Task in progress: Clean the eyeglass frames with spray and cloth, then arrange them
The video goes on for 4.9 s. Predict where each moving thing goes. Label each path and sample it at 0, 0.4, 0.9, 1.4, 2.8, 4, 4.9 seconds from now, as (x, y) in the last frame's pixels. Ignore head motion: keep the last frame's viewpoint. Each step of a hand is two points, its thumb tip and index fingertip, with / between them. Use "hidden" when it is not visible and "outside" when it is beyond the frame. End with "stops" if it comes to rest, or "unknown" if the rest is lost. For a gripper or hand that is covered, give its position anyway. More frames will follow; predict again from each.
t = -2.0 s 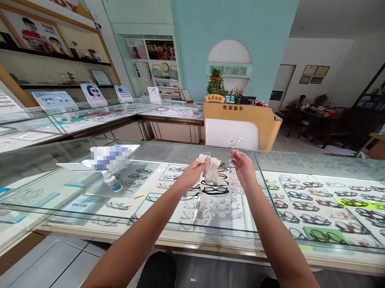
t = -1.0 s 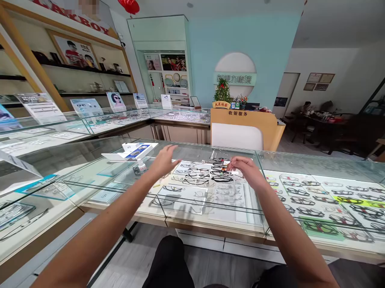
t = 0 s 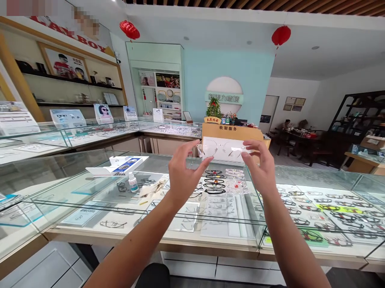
thin wire-frame eyeglasses: (221, 150) (223, 142) (226, 144) (223, 150) (212, 203) (207, 203) (198, 172)
left hand: (211, 157)/(200, 142) (214, 147)/(200, 131) (219, 151)/(207, 135) (215, 158)/(203, 144) (206, 209)/(203, 193) (209, 210)/(209, 209) (194, 175)/(194, 175)
right hand: (242, 153)/(243, 144) (236, 153)/(248, 133) (237, 154)/(248, 139) (232, 161)/(243, 148) (224, 204)/(222, 199) (210, 208)/(207, 208) (229, 198)/(240, 207)

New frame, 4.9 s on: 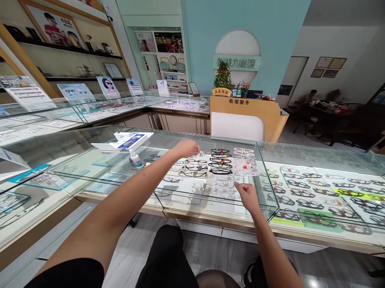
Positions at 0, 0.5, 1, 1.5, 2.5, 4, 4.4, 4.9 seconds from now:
thin wire-frame eyeglasses: hidden hidden (200, 151) (199, 140) (213, 192) (213, 193) (205, 191) (209, 194)
left hand: (196, 154)/(197, 155) (198, 157)/(197, 157) (199, 154)/(198, 153) (201, 142)/(198, 143) (212, 189)/(212, 191) (205, 190)/(206, 193) (197, 185)/(197, 187) (208, 195)/(208, 197)
right hand: (235, 182)/(247, 193) (234, 182)/(246, 192) (235, 181)/(246, 191) (238, 180)/(247, 191) (224, 190)/(223, 192) (224, 194)/(225, 191) (226, 198)/(229, 202) (212, 208)/(213, 195)

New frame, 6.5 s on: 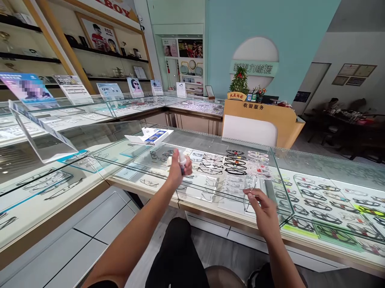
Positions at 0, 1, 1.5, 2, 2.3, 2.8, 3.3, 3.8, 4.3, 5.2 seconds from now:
thin wire-frame eyeglasses: (248, 194) (241, 203) (245, 199) (244, 202) (245, 202) (245, 202) (246, 204) (236, 214) (235, 210) (231, 212)
beige cleaning cloth: (170, 160) (170, 160) (170, 160) (170, 160) (170, 160) (182, 159) (182, 161) (219, 188) (232, 188) (228, 191)
small spray bottle: (182, 162) (230, 198) (170, 154) (154, 155) (155, 156) stops
left hand: (177, 149)/(185, 166) (236, 194)/(223, 203) (173, 157)/(172, 155) (160, 158)/(154, 158) (161, 158)/(155, 157) (176, 164)/(178, 159) (179, 159)/(175, 164) (212, 174)/(207, 184) (226, 184)/(224, 189) (232, 185)/(229, 191)
right hand: (249, 195)/(246, 196) (246, 190)/(241, 195) (251, 191)/(246, 194) (248, 189)/(245, 195) (247, 187)/(244, 193) (247, 191)/(243, 197) (249, 193)/(245, 199) (238, 197)/(234, 204) (237, 195)/(232, 203) (231, 199)/(228, 208)

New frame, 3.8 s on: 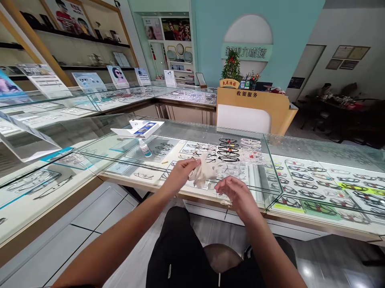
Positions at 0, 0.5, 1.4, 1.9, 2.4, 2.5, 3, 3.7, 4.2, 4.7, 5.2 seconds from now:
thin wire-frame eyeglasses: (224, 196) (224, 193) (221, 195) (223, 193) (222, 192) (223, 192) (222, 191) (225, 179) (226, 180) (226, 180) (226, 176)
beige cleaning cloth: (204, 171) (217, 170) (215, 174) (217, 173) (215, 176) (215, 176) (215, 176) (224, 190) (226, 191) (226, 190) (225, 186)
left hand: (201, 160)/(197, 171) (215, 169)/(214, 175) (221, 170)/(219, 176) (222, 178)/(221, 178) (219, 168)/(217, 179) (220, 171)/(219, 176) (220, 168)/(219, 177) (225, 180)/(229, 187) (232, 191)/(233, 186) (229, 180)/(232, 184) (226, 177)/(228, 181)
right hand: (226, 180)/(223, 186) (226, 178)/(221, 186) (220, 183)/(218, 191) (223, 182)/(221, 191) (220, 184)/(218, 193) (223, 183)/(220, 192) (221, 185)/(218, 194) (230, 176)/(225, 180) (232, 175)/(226, 180) (231, 176)/(225, 178) (235, 175)/(230, 174)

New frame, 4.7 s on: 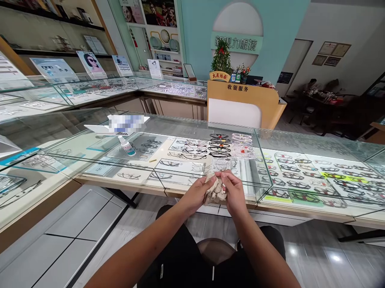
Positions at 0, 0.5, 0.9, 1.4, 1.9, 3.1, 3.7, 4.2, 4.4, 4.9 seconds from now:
thin wire-frame eyeglasses: (217, 178) (217, 174) (220, 171) (223, 179) (229, 178) (234, 74) (235, 87) (235, 94) (228, 113) (217, 153)
beige cleaning cloth: (216, 190) (216, 186) (203, 180) (158, 144) (164, 146) hidden hidden (153, 157) stops
left hand: (219, 178)/(223, 182) (217, 175)/(219, 178) (200, 163)/(199, 162) (164, 141)/(158, 142) (171, 147)/(166, 144) (220, 85)/(200, 49) (227, 91)/(206, 61) (224, 104)/(206, 78) (218, 122)/(204, 101) (208, 160)/(200, 148)
right hand: (222, 174)/(215, 176) (226, 173)/(220, 171) (228, 172)/(223, 171) (229, 173)/(226, 176) (229, 171)/(227, 176) (251, 101)/(274, 63) (253, 100)/(265, 79) (248, 106)/(262, 84) (242, 127)/(256, 105) (241, 156)/(238, 150)

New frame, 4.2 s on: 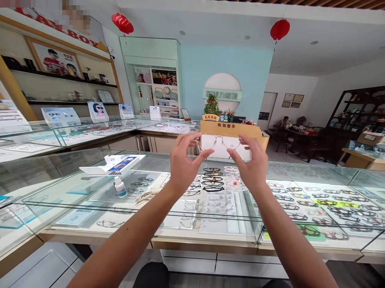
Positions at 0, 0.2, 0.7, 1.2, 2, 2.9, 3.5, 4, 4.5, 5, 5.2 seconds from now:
thin wire-frame eyeglasses: (220, 143) (217, 155) (211, 185) (210, 192) (208, 200) (204, 205) (208, 194) (206, 187) (196, 169) stops
left hand: (214, 150)/(202, 135) (210, 161)/(200, 147) (204, 193)/(197, 183) (204, 198)/(197, 187) (203, 208)/(204, 193) (200, 212)/(198, 193) (208, 197)/(209, 200) (207, 180)/(204, 183) (195, 170)/(193, 170) stops
right hand: (229, 150)/(237, 137) (227, 164)/(235, 149) (231, 187)/(229, 182) (231, 191)/(226, 188) (214, 202)/(213, 203) (209, 203)/(209, 209) (210, 199)/(206, 196) (215, 194)/(211, 191) (219, 251)/(227, 268) (230, 247)/(232, 257) (231, 246)/(232, 249)

